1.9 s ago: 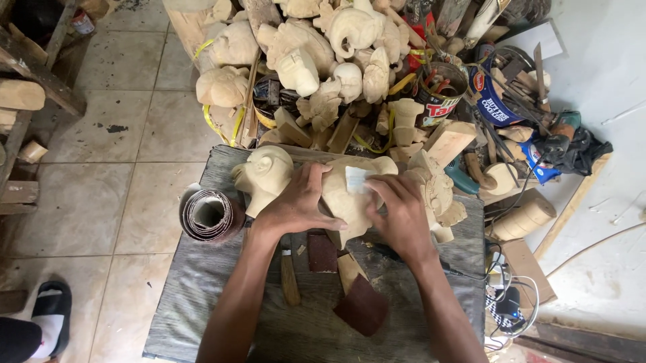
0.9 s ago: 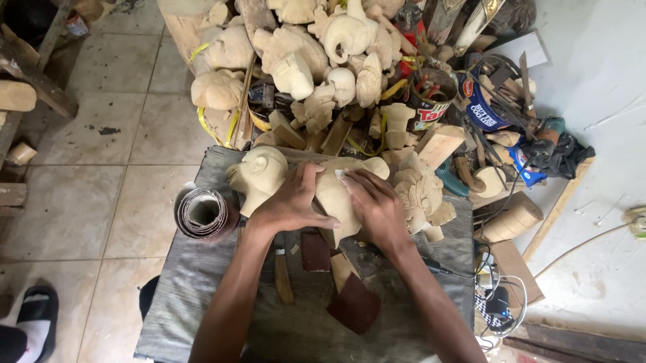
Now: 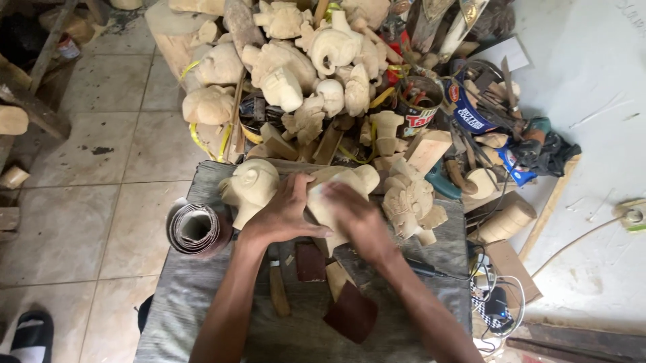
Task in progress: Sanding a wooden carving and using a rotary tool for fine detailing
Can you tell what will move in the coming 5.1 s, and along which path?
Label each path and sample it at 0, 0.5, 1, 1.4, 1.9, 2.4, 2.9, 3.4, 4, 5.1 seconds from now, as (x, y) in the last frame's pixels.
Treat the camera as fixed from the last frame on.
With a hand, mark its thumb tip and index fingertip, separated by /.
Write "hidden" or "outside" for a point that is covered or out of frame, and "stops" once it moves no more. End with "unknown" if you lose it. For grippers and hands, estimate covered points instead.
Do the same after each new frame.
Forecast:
small sandpaper piece with pale backing: (318, 192) (345, 175) (320, 191) (343, 175) (320, 192) (334, 180) (347, 171) (321, 184) (323, 184) (348, 174)
right hand: (329, 206)/(318, 196) (356, 190)/(348, 182) (330, 206)/(322, 196) (350, 190)/(341, 180) (331, 207)/(320, 200) (348, 200)/(343, 194) (351, 181)/(346, 174) (332, 203)/(317, 195) (340, 200)/(325, 190) (346, 199)/(336, 190)

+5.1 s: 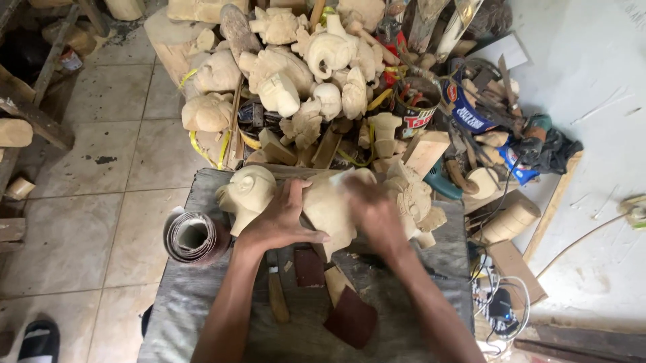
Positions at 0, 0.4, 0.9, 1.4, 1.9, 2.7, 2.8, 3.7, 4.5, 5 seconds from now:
small sandpaper piece with pale backing: (341, 179) (326, 194) (317, 206) (328, 202) (336, 191) (345, 183) (341, 186) (345, 182) (329, 194) (322, 198)
right hand: (340, 205)/(329, 196) (338, 213)/(326, 202) (318, 216)/(316, 199) (333, 228)/(321, 211) (341, 211)/(331, 200) (351, 200)/(341, 193) (344, 206)/(337, 196) (348, 201)/(342, 191) (348, 199)/(342, 189) (328, 214)/(316, 207)

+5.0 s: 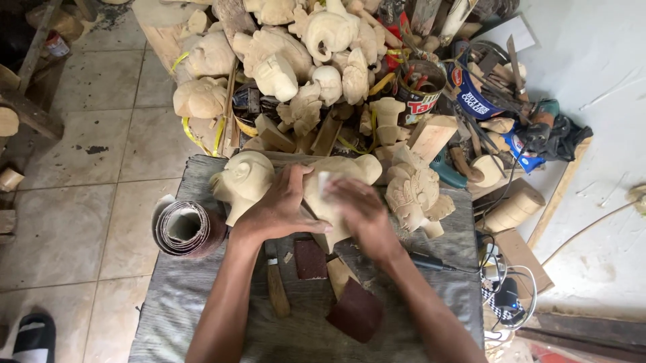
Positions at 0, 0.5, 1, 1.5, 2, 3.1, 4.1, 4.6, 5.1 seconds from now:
small sandpaper piece with pale backing: (324, 184) (346, 167) (326, 184) (314, 195) (346, 164) (341, 171) (343, 168) (339, 172) (317, 189)
right hand: (331, 201)/(318, 193) (352, 186)/(345, 177) (349, 187)/(340, 178) (322, 215)/(312, 201) (322, 217)/(310, 203) (338, 197)/(324, 185) (338, 200)/(325, 189) (340, 197)/(328, 185) (337, 206)/(326, 195)

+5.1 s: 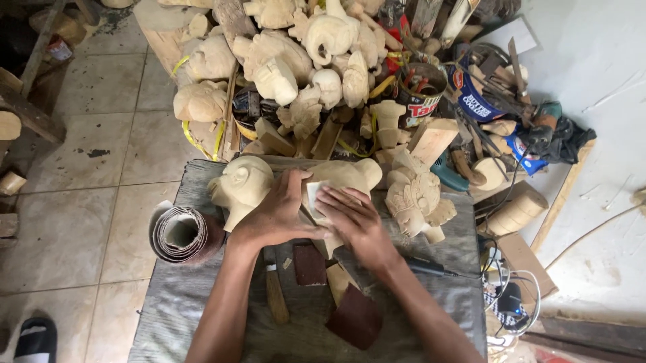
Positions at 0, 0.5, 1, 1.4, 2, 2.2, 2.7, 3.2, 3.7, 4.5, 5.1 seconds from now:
pale wooden head carving with topknot: (339, 189) (333, 202) (332, 201) (330, 204) (332, 203) (332, 201) (336, 191) (332, 200) stops
small sandpaper piece with pale backing: (316, 196) (345, 171) (341, 173) (332, 179) (341, 174) (342, 171) (311, 199) (330, 178) (350, 171) (313, 197) (317, 190)
right hand: (336, 212)/(325, 201) (345, 198)/(334, 186) (344, 195)/(334, 184) (345, 202)/(337, 191) (347, 200)/(339, 190) (348, 192)/(341, 183) (343, 209)/(337, 200) (348, 199)/(343, 190) (358, 192)/(351, 181) (347, 195)/(341, 187) (325, 212)/(316, 201)

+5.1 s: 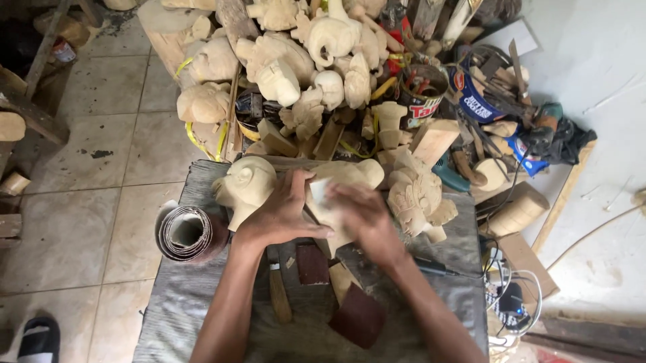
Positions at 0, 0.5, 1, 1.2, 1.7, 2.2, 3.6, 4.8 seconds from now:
small sandpaper piece with pale backing: (320, 190) (330, 181) (355, 167) (330, 178) (318, 189) (358, 167) (341, 174) (334, 178)
right hand: (328, 211)/(319, 200) (363, 183)/(357, 172) (360, 183)/(353, 172) (350, 188)/(344, 182) (330, 211)/(322, 202) (346, 196)/(334, 189) (342, 196)/(331, 188) (333, 208)/(325, 203)

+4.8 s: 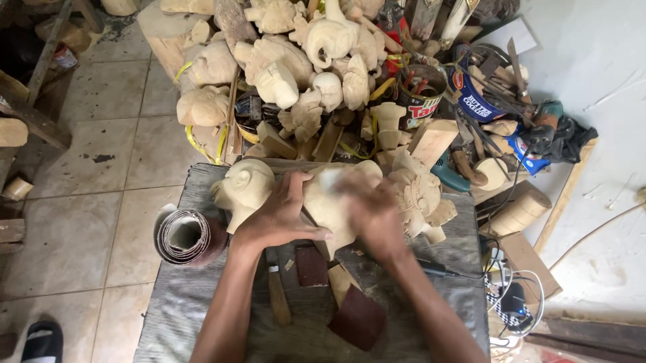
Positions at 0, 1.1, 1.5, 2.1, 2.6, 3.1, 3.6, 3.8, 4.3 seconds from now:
small sandpaper piece with pale backing: (331, 179) (315, 195) (347, 170) (400, 177) (366, 234) hidden hidden hidden hidden
left hand: (331, 238)/(312, 181) (333, 235)/(310, 182) (332, 239)/(310, 181) (329, 239)/(310, 180) (327, 240)/(310, 180) (335, 231)/(313, 173) (336, 146)/(326, 158) (330, 139)/(327, 149) (316, 147)/(324, 143)
right hand: (330, 210)/(322, 205) (325, 220)/(318, 206) (357, 187)/(350, 178) (419, 170)/(408, 163) (375, 207)/(377, 187) (332, 223)/(370, 176) (329, 228)/(379, 178) (329, 223)/(376, 167) (345, 228)/(372, 150)

